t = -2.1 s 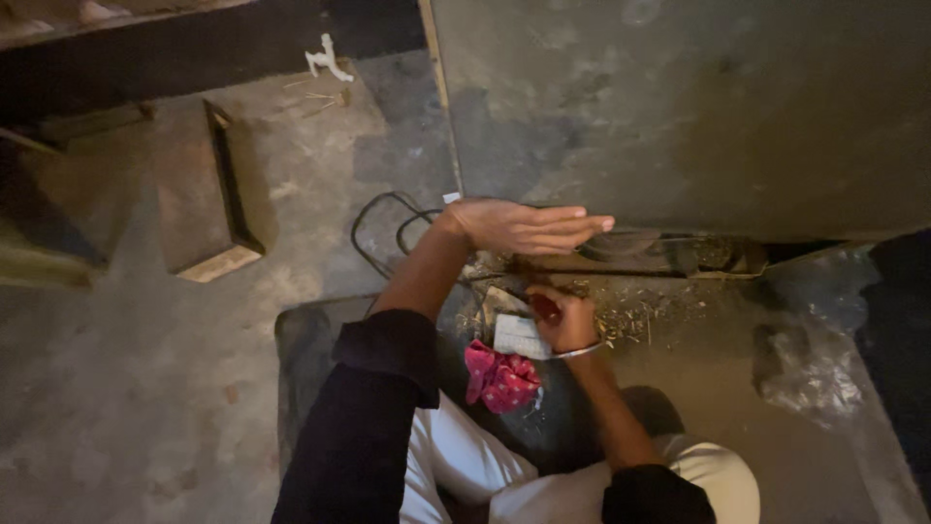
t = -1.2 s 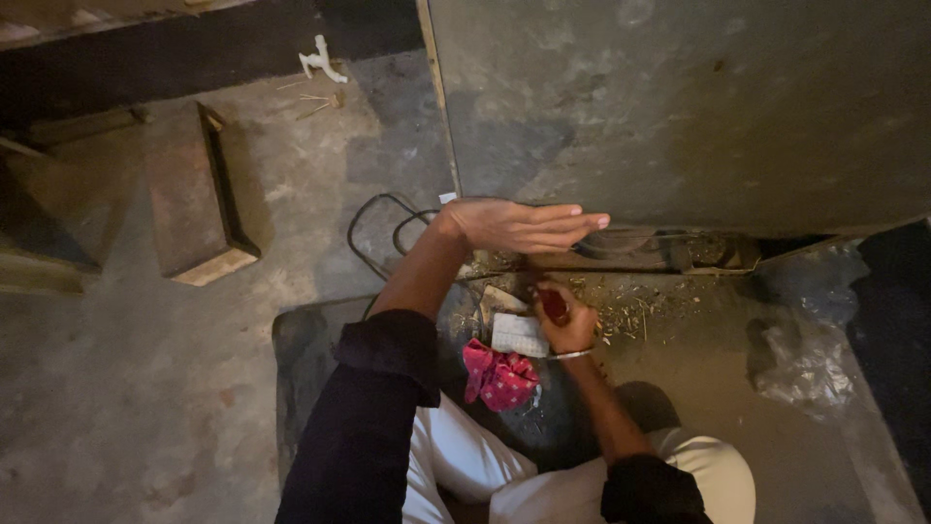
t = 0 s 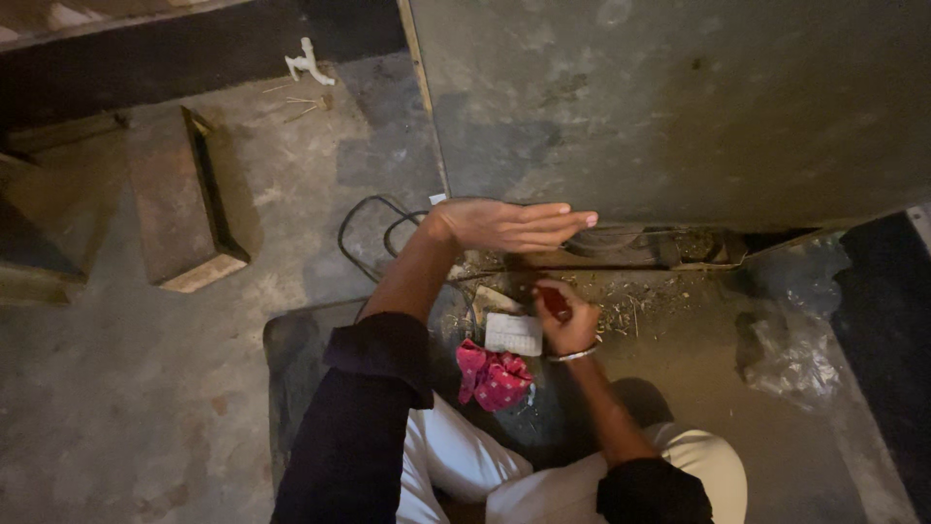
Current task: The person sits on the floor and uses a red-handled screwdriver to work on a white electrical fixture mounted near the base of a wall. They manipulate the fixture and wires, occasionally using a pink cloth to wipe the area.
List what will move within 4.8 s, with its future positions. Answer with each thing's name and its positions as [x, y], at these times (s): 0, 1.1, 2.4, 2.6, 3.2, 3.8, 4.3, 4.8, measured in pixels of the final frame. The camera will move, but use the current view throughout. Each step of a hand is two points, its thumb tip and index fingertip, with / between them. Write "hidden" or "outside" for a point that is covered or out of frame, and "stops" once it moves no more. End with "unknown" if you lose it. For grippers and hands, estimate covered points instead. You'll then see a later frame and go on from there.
red-handled screwdriver: [547, 294] [547, 296] [533, 302] [546, 297] [548, 278] [560, 273] [573, 268] [565, 273]
right hand: [539, 296]/[543, 283] [538, 303]/[542, 287] [522, 304]/[527, 290] [535, 297]/[543, 284] [538, 282]/[574, 266] [557, 272]/[594, 263] stops

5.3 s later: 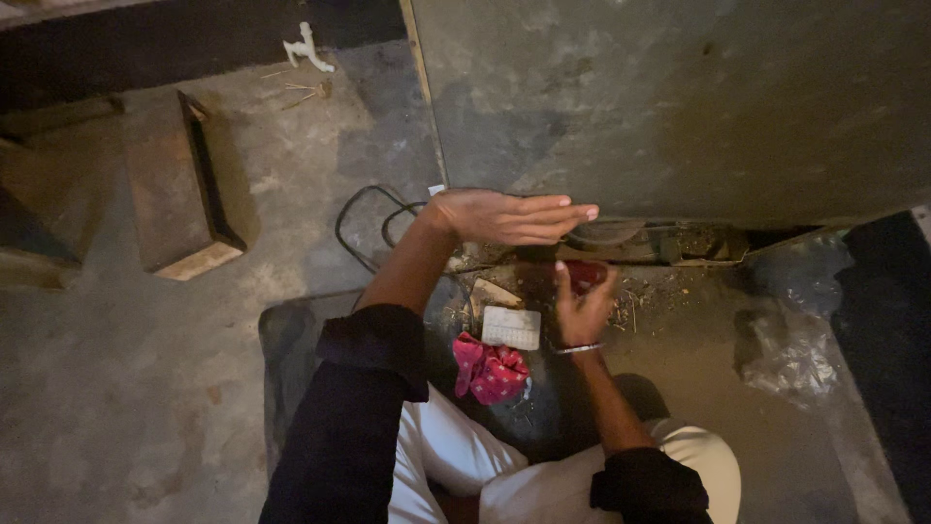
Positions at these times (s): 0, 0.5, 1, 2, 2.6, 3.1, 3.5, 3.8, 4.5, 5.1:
right hand: [561, 264]/[598, 256] [568, 268]/[593, 260] [564, 269]/[571, 272] [563, 268]/[570, 269] [562, 266]/[567, 265] [554, 269]/[558, 270] stops

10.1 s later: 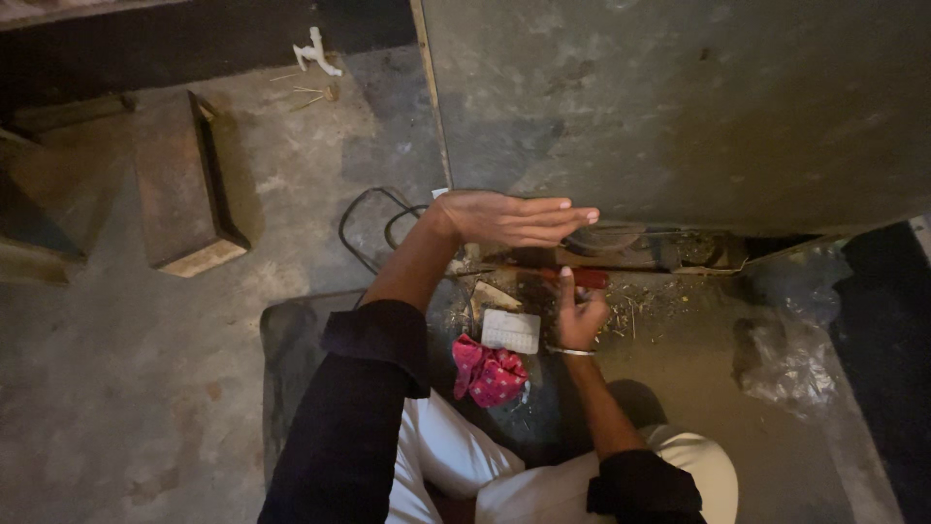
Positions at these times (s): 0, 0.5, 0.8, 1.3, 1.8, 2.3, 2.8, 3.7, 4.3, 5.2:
right hand: [567, 270]/[568, 274] [559, 276]/[561, 269] [566, 270]/[562, 281] [561, 274]/[564, 270] [555, 275]/[561, 269] [555, 276]/[560, 273] [554, 280]/[557, 272] [561, 277]/[562, 284] [549, 281]/[548, 283] [557, 281]/[554, 292]

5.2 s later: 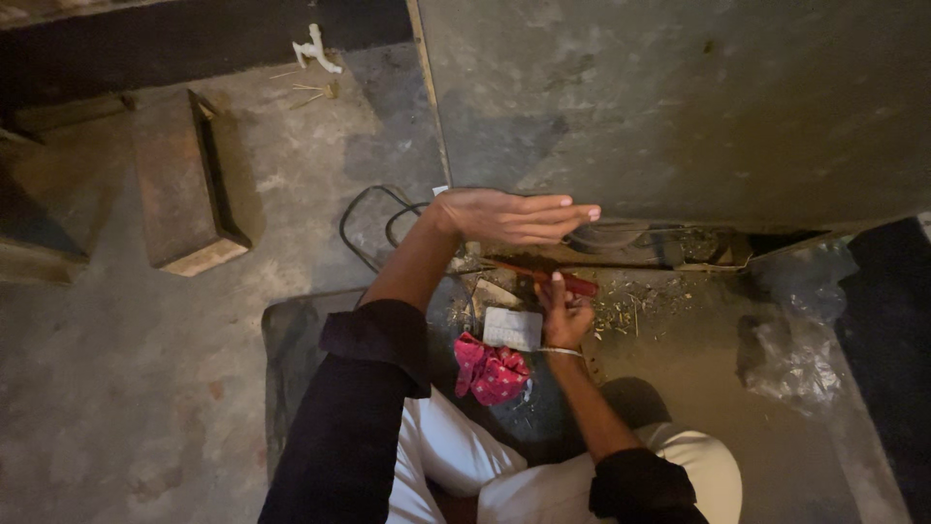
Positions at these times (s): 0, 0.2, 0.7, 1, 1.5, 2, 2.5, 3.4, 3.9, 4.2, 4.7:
right hand: [559, 278]/[556, 290] [560, 281]/[554, 289] [560, 275]/[564, 276] [562, 277]/[563, 284] [561, 278]/[558, 289] [559, 277]/[562, 271] [563, 277]/[566, 286] [563, 279]/[558, 287] [557, 279]/[551, 284] [557, 277]/[562, 278] [554, 275]/[557, 289]

